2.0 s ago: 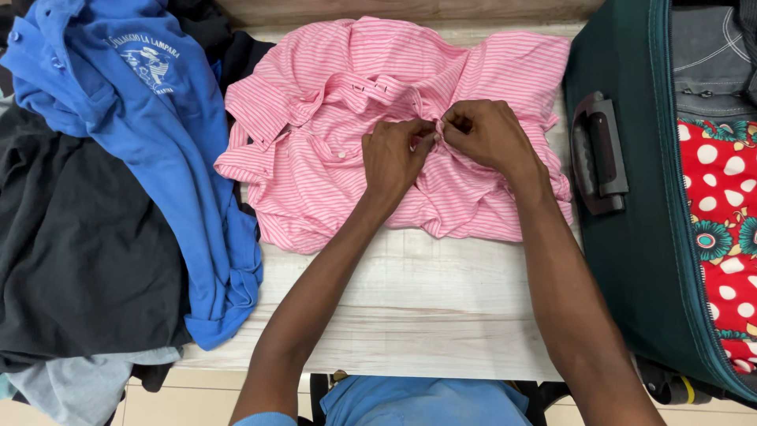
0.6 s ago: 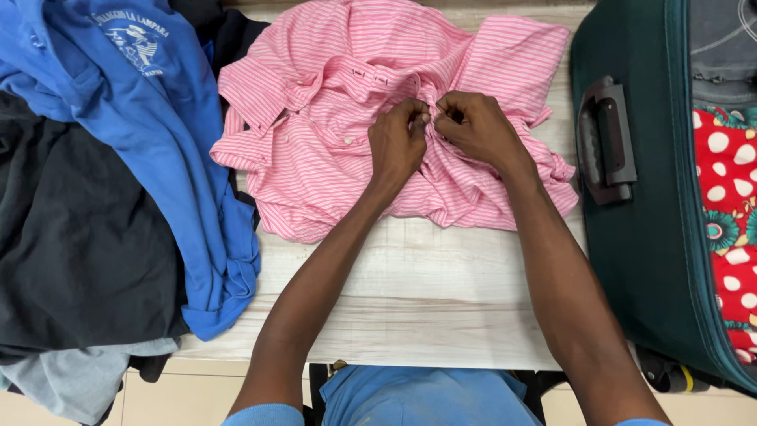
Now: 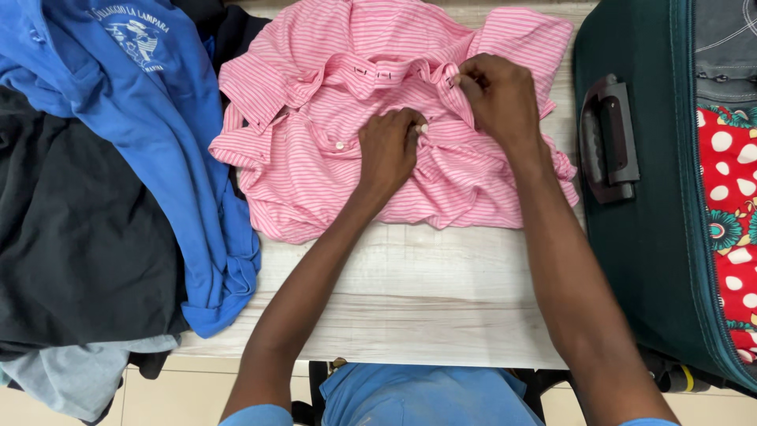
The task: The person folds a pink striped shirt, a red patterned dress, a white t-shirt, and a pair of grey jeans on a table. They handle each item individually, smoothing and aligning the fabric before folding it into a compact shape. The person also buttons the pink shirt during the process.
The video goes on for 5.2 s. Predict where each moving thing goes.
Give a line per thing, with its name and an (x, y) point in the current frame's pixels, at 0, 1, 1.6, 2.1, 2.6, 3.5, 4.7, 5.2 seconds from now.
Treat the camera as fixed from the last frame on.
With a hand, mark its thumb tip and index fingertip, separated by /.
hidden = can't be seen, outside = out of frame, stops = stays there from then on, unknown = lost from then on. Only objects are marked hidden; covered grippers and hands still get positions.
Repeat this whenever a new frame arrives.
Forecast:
pink striped shirt: (396, 116) (390, 118) (390, 120) (379, 118) (381, 118) (385, 123) stops
left hand: (414, 129)/(419, 122) (470, 131)/(443, 108) (462, 120)/(445, 111) (442, 111)/(439, 105) (440, 110)/(442, 98) (392, 111)/(406, 116) (462, 146)/(464, 139) (459, 136)/(462, 125)
right hand: (457, 77)/(460, 70) (469, 115)/(465, 116) (462, 114)/(462, 113) (455, 114)/(454, 115) (458, 102)/(462, 103) (468, 168)/(488, 130) (472, 152)/(482, 138) (478, 146)/(482, 139)

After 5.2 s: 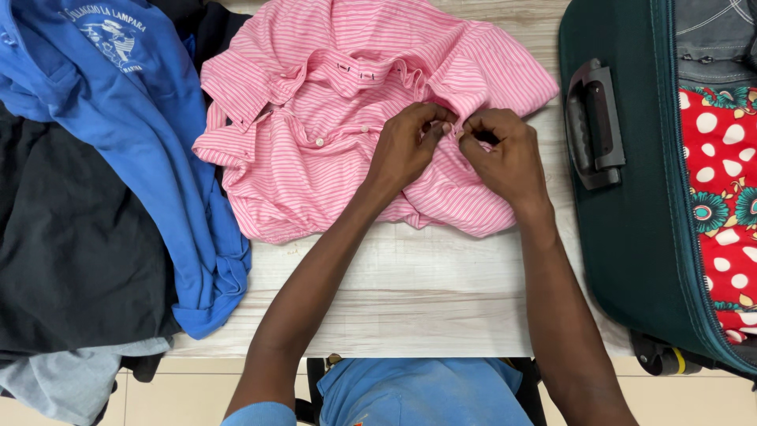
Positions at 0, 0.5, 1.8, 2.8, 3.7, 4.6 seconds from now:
pink striped shirt: (373, 116) (371, 116) (365, 117) (385, 127) (392, 139) (394, 152)
left hand: (445, 128)/(448, 116) (441, 126)/(445, 117) (434, 184)/(428, 173) (368, 171)/(352, 134) (357, 108)/(317, 53) (342, 133)/(311, 89)
right hand: (463, 137)/(467, 129) (464, 132)/(468, 127) (538, 36)/(545, 33) (436, 166)/(475, 100) (431, 137)/(468, 77) (445, 155)/(467, 115)

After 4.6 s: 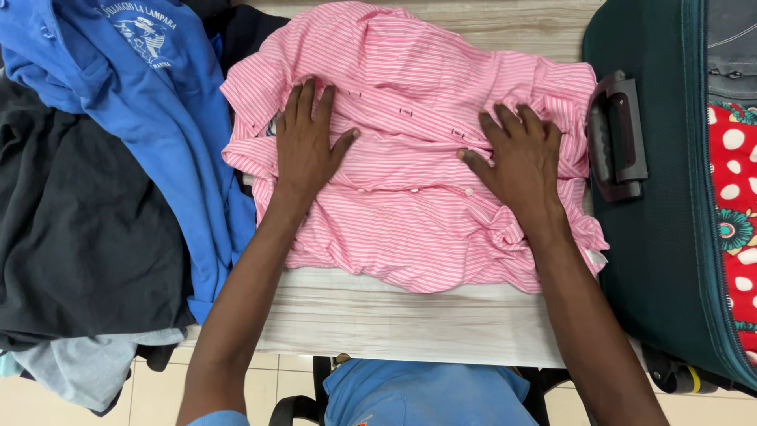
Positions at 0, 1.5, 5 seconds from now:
pink striped shirt: (408, 151) (400, 160) outside
left hand: (356, 131)/(327, 86) (330, 182)/(339, 110) (118, 223)/(38, 158)
right hand: (460, 155)/(483, 115) (479, 218)/(496, 143) unknown

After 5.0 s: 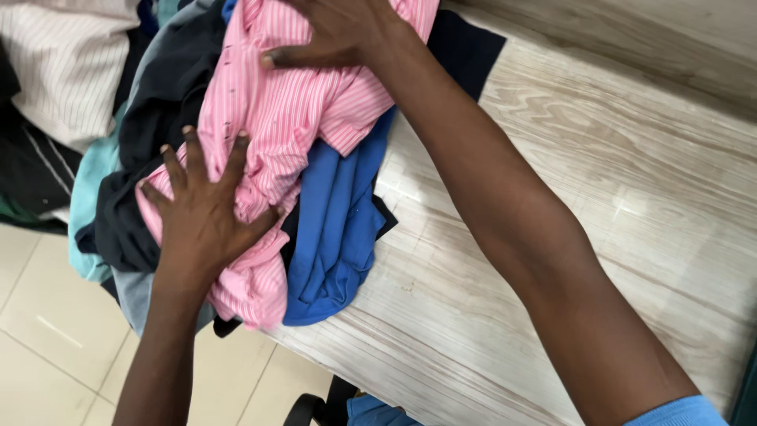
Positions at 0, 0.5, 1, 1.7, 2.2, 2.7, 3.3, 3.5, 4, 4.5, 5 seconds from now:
pink striped shirt: (270, 124) (478, 233) (478, 233) (478, 233) (478, 233) (478, 233) (478, 233) (478, 233) (478, 233) (434, 219) (358, 150)
red polka-dot floral dress: outside outside outside outside outside outside outside outside outside (732, 279) (728, 267)
left hand: (279, 214)/(241, 134) (454, 251)/(440, 149) (635, 326)/(666, 276) outside outside outside outside outside (644, 124)/(707, 131) (560, 154)/(553, 148) (433, 64)/(435, 59)

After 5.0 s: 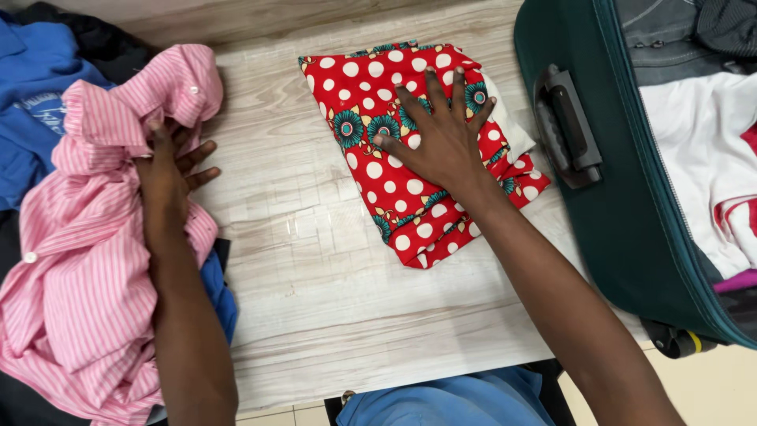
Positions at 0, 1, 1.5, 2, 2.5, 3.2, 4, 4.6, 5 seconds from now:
red polka-dot floral dress: (420, 148) (420, 147) (425, 144) (430, 147) (426, 149) (370, 185) (376, 153) (388, 148) (384, 148)
left hand: (157, 126)/(174, 119) (215, 135)/(207, 143) (453, 162)/(424, 108) (444, 157)/(423, 116) (436, 154)/(419, 117) (156, 189)/(201, 155) (227, 149)/(194, 128) (336, 166)/(334, 138) (276, 146)/(274, 119)
right hand: (378, 143)/(402, 90) (374, 142)/(404, 86) (470, 137)/(515, 97) (476, 139)/(489, 129) (473, 95)/(515, 79) (238, 253)/(217, 193) (408, 144)/(423, 108) (434, 125)/(442, 102) (422, 166)/(431, 115)

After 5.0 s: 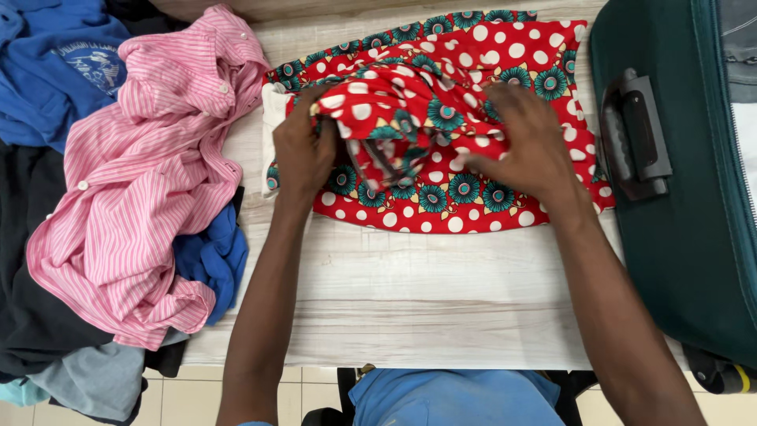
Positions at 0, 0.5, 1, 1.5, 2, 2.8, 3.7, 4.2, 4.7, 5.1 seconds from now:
red polka-dot floral dress: (438, 128) (414, 127) (339, 126) (334, 131) (375, 133) (357, 138) (357, 134) (340, 145) (337, 145) (334, 141)
left hand: (325, 114)/(327, 85) (269, 107)/(260, 83) (97, 128)/(111, 100) (96, 154)/(71, 144) (162, 128)/(148, 104) (89, 103)/(48, 67) (137, 122)/(140, 103) (80, 239)/(109, 228) (127, 169)/(143, 169) (295, 168)/(290, 133)
right hand: (471, 153)/(489, 100) (479, 118)/(478, 85) (455, 117)/(454, 86) (445, 163)/(460, 113) (496, 146)/(528, 122) (497, 143)/(525, 118) (423, 165)/(428, 123) (459, 158)/(477, 116) (457, 86)/(449, 70) (471, 99)/(483, 82)

